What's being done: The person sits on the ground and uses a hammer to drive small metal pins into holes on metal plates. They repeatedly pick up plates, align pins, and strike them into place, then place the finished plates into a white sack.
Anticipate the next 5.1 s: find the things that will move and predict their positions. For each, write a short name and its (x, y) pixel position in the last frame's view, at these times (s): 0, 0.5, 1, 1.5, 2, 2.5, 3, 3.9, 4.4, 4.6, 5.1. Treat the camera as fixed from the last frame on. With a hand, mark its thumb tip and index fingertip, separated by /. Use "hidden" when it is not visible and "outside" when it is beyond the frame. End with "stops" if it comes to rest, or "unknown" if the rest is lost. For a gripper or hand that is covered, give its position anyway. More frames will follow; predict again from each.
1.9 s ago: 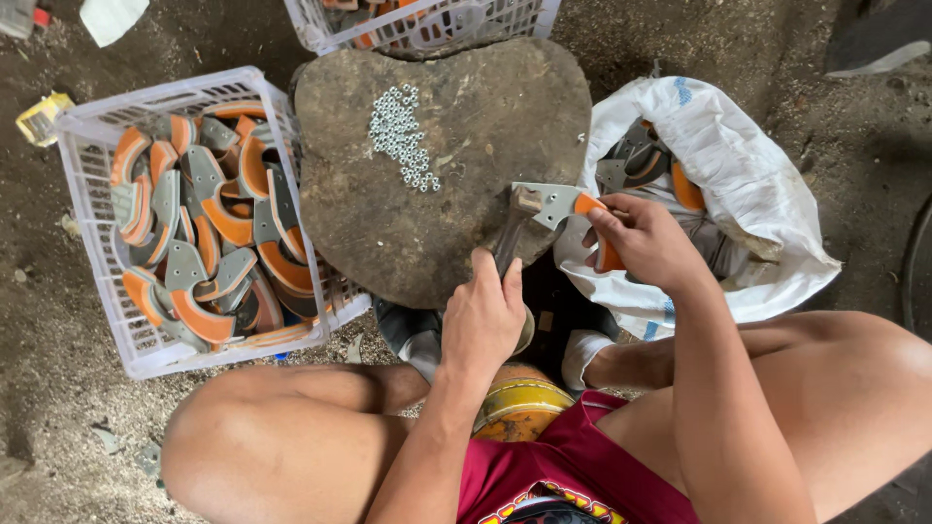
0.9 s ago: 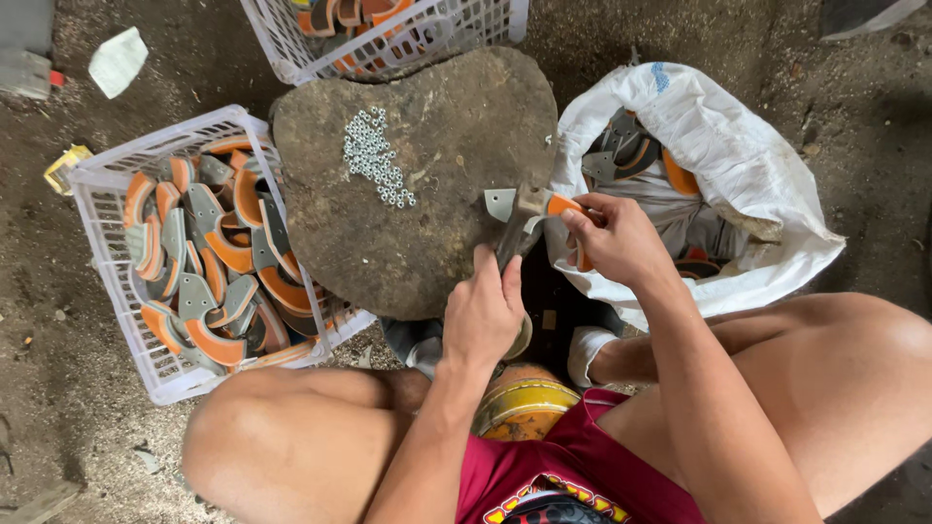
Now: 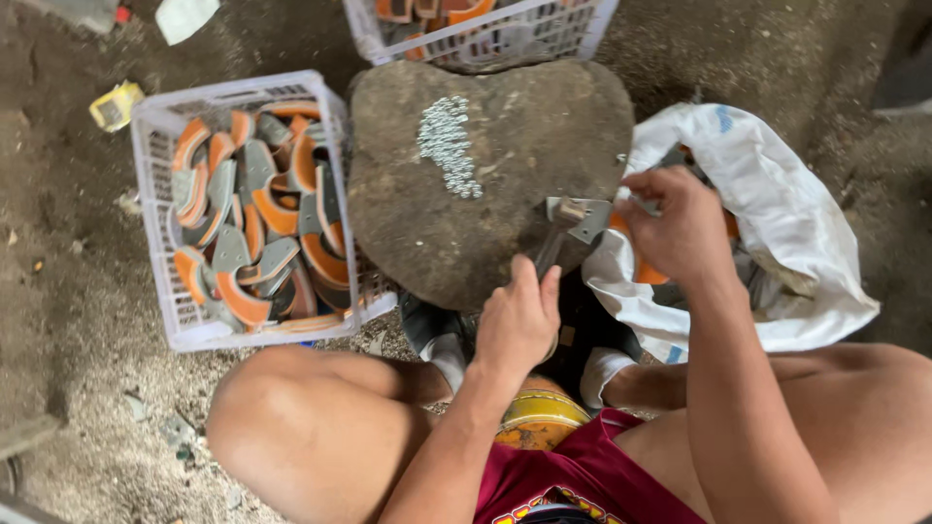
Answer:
hammer: (553, 240) (552, 241) (553, 240) (552, 240) (549, 240) (550, 239) (585, 275) (593, 253) (540, 234) (545, 239) (557, 246)
gray and orange curved metal plate: (601, 218) (589, 219) (589, 219) (589, 219) (589, 219) (607, 215) (623, 216) (625, 215) (612, 216) (611, 216) (607, 209)
left hand: (555, 269)/(529, 272) (555, 269)/(531, 281) (552, 273)/(530, 282) (553, 270)/(527, 272) (553, 269)/(529, 275) (553, 269)/(527, 268) (575, 325)/(565, 306) (581, 300)/(561, 291) (546, 267)/(527, 273) (546, 271)/(524, 270) (556, 278)/(528, 278)
right hand: (615, 206)/(618, 182) (475, 167)/(466, 157) (545, 136)/(546, 123) (593, 242)/(587, 228) (595, 243)/(584, 230) (617, 219)/(627, 195) (614, 225)/(620, 210) (622, 229)/(619, 209) (615, 225)/(621, 215) (614, 228)/(619, 221) (613, 217)/(621, 207)

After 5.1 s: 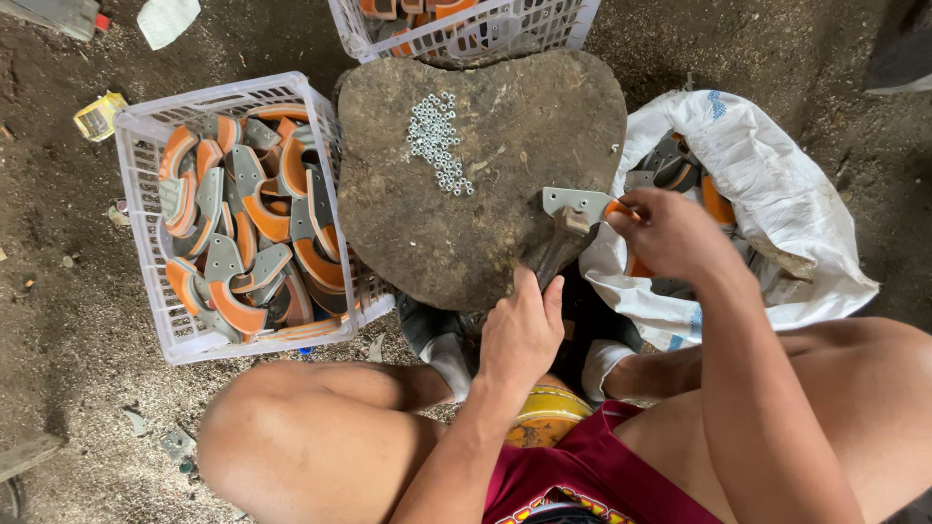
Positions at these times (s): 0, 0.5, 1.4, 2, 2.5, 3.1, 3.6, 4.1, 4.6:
hammer: (558, 247) (559, 247) (558, 250) (557, 250) (556, 249) (553, 236) (545, 220) (534, 214) (555, 213)
left hand: (557, 280)/(529, 281) (558, 283)/(533, 295) (553, 283)/(530, 296) (554, 284)/(528, 295) (553, 284)/(528, 295) (551, 279)/(529, 278) (548, 257)/(523, 256) (539, 256)/(515, 257) (553, 260)/(531, 257)
right hand: (613, 215)/(621, 204) (496, 146)/(490, 135) (562, 195)/(559, 183) (561, 202)/(551, 191) (566, 196)/(548, 180) (601, 214)/(616, 226) (605, 211)/(617, 220) stops

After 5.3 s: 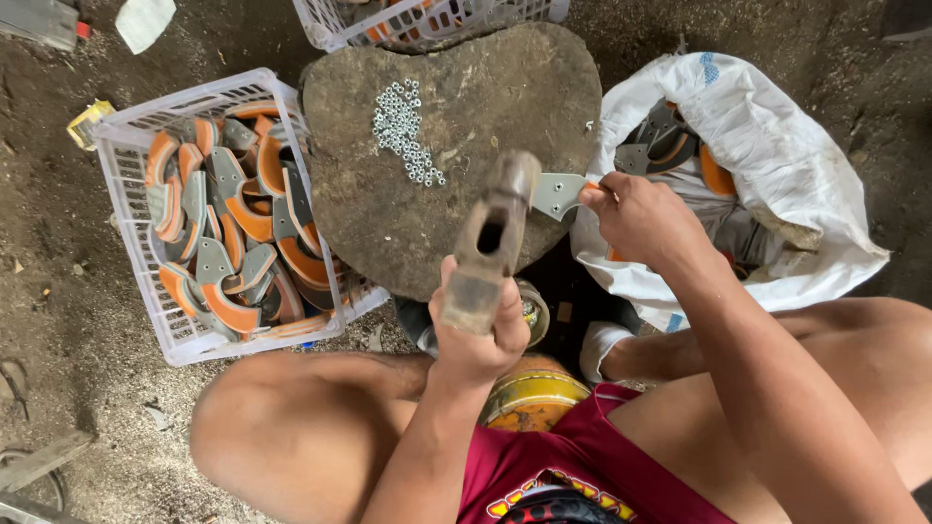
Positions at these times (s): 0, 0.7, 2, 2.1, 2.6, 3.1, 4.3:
hammer: (489, 247) (500, 245) (496, 237) (498, 235) (497, 233) (496, 229) (518, 228)
gray and orange curved metal plate: (582, 189) (644, 138) hidden hidden hidden hidden hidden
gray and red-orange curved metal plate: hidden hidden (667, 231) (670, 192) (647, 240) (572, 189) (541, 194)
left hand: (516, 278)/(510, 271) (509, 272)/(497, 280) (503, 266)/(494, 280) (505, 266)/(495, 279) (503, 264)/(496, 276) (504, 263)/(495, 275) (525, 248)/(496, 244)
right hand: (586, 188)/(601, 194) (653, 150)/(660, 144) (674, 214)/(681, 201) (704, 165)/(691, 157) (631, 222)/(632, 195) (577, 178)/(589, 160) (467, 147)/(465, 141)

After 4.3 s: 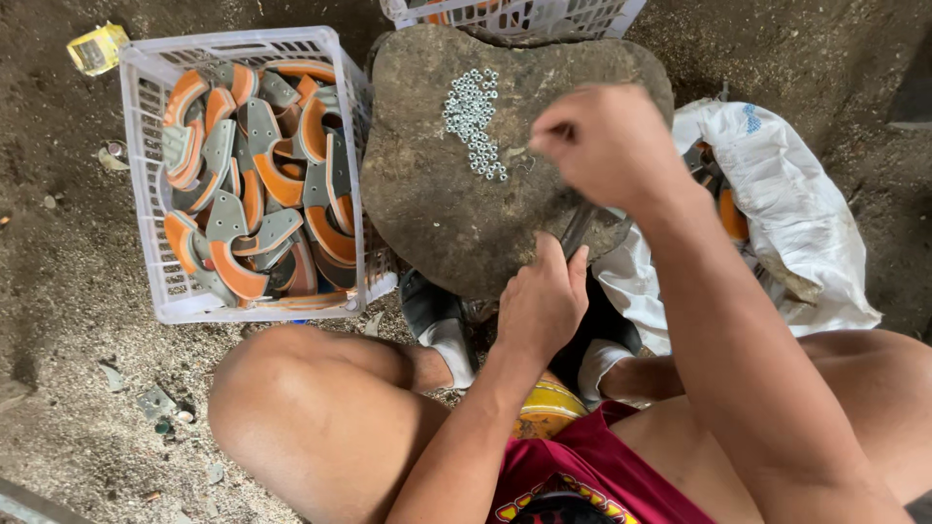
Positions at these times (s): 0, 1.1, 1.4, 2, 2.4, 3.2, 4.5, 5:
hammer: (577, 230) (580, 219) (580, 215) (576, 215) (617, 203) (603, 201) (581, 226) (580, 222)
gray and red-orange curved metal plate: (617, 214) (617, 214) (617, 214) (617, 214) (664, 189) (656, 189) (620, 183) (620, 183)
left hand: (583, 250)/(548, 243) (580, 251)/(538, 238) (580, 249)/(544, 245) (578, 247)/(546, 253) (606, 255)/(577, 249) (603, 232)/(572, 237) (580, 263)/(551, 268) (580, 256)/(545, 257)
right hand: (546, 142)/(543, 136) (635, 196)/(634, 182) (628, 195)/(627, 180) (645, 187)/(654, 157) (655, 191)/(647, 198) (653, 193)/(646, 199) (619, 194)/(616, 177) (628, 218)/(623, 206)

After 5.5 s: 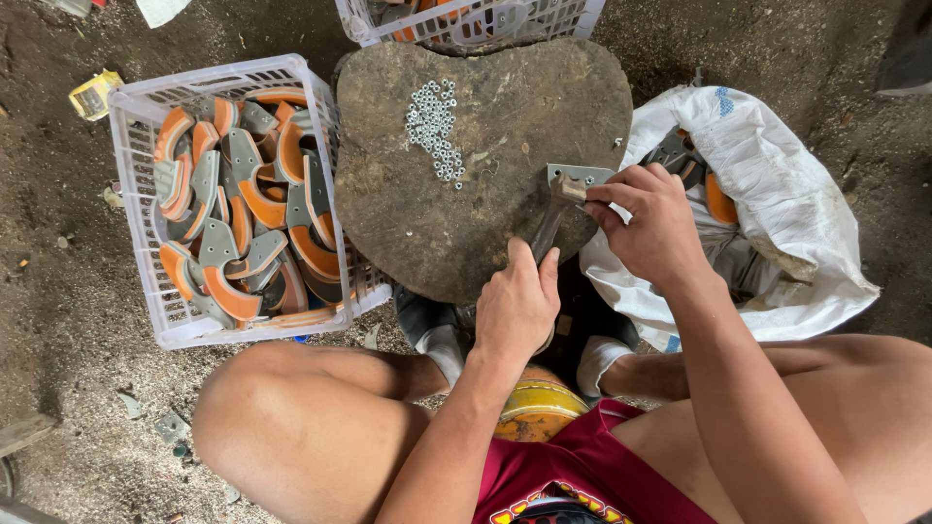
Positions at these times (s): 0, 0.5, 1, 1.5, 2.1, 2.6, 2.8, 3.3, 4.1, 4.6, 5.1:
hammer: (552, 220) (551, 220) (599, 255) (586, 220) (565, 228) (563, 229) (564, 227) (565, 224) (565, 225) (561, 217) (548, 196)
gray and red-orange curved metal plate: (597, 179) (608, 185) (619, 173) (631, 171) (524, 170) (524, 170) (524, 170) (524, 170) (524, 170) (617, 177) (641, 173)
left hand: (554, 253)/(527, 260) (554, 252)/(524, 258) (593, 276)/(566, 259) (579, 255)/(550, 253) (565, 261)/(538, 267) (564, 263)/(535, 272) (560, 264)/(535, 275) (558, 263)/(534, 273) (559, 264)/(536, 275) (561, 255)/(535, 259) (554, 230)/(524, 235)
right hand: (593, 210)/(590, 197) (619, 182)/(637, 158) (624, 175)/(628, 181) (624, 173)/(628, 180) (525, 119)/(520, 108) (473, 104)/(465, 107) (516, 115)/(513, 119) (573, 173)/(570, 162) (571, 166)/(574, 151) (613, 194)/(627, 184) (611, 196)/(628, 185)

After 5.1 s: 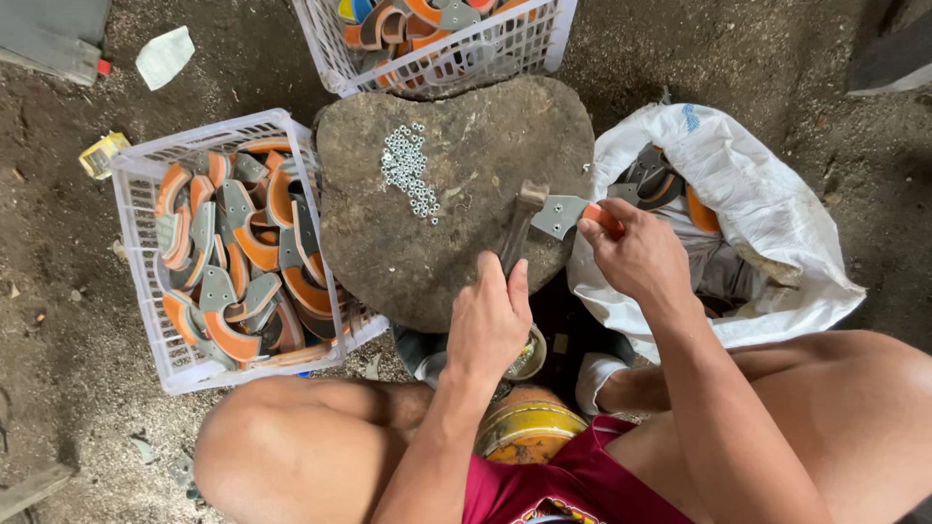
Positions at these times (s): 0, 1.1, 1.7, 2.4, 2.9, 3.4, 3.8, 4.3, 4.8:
hammer: (518, 229) (497, 251) (500, 251) (503, 250) (514, 251) (525, 250) stops
gray and black curved metal plate: hidden hidden hidden (674, 206) (580, 217) (575, 230) stops
left hand: (526, 260)/(500, 267) (505, 280)/(486, 293) (508, 285)/(491, 294) (510, 286)/(488, 289) (513, 294)/(494, 247) (525, 297)/(503, 246) stops
right hand: (581, 223)/(599, 211) (578, 32)/(574, 26) (689, 313)/(698, 315) (682, 227)/(699, 201) (590, 232)/(597, 213) (544, 172)/(539, 156) (437, 170)/(430, 159) (436, 164)/(437, 155) (575, 192)/(579, 174)

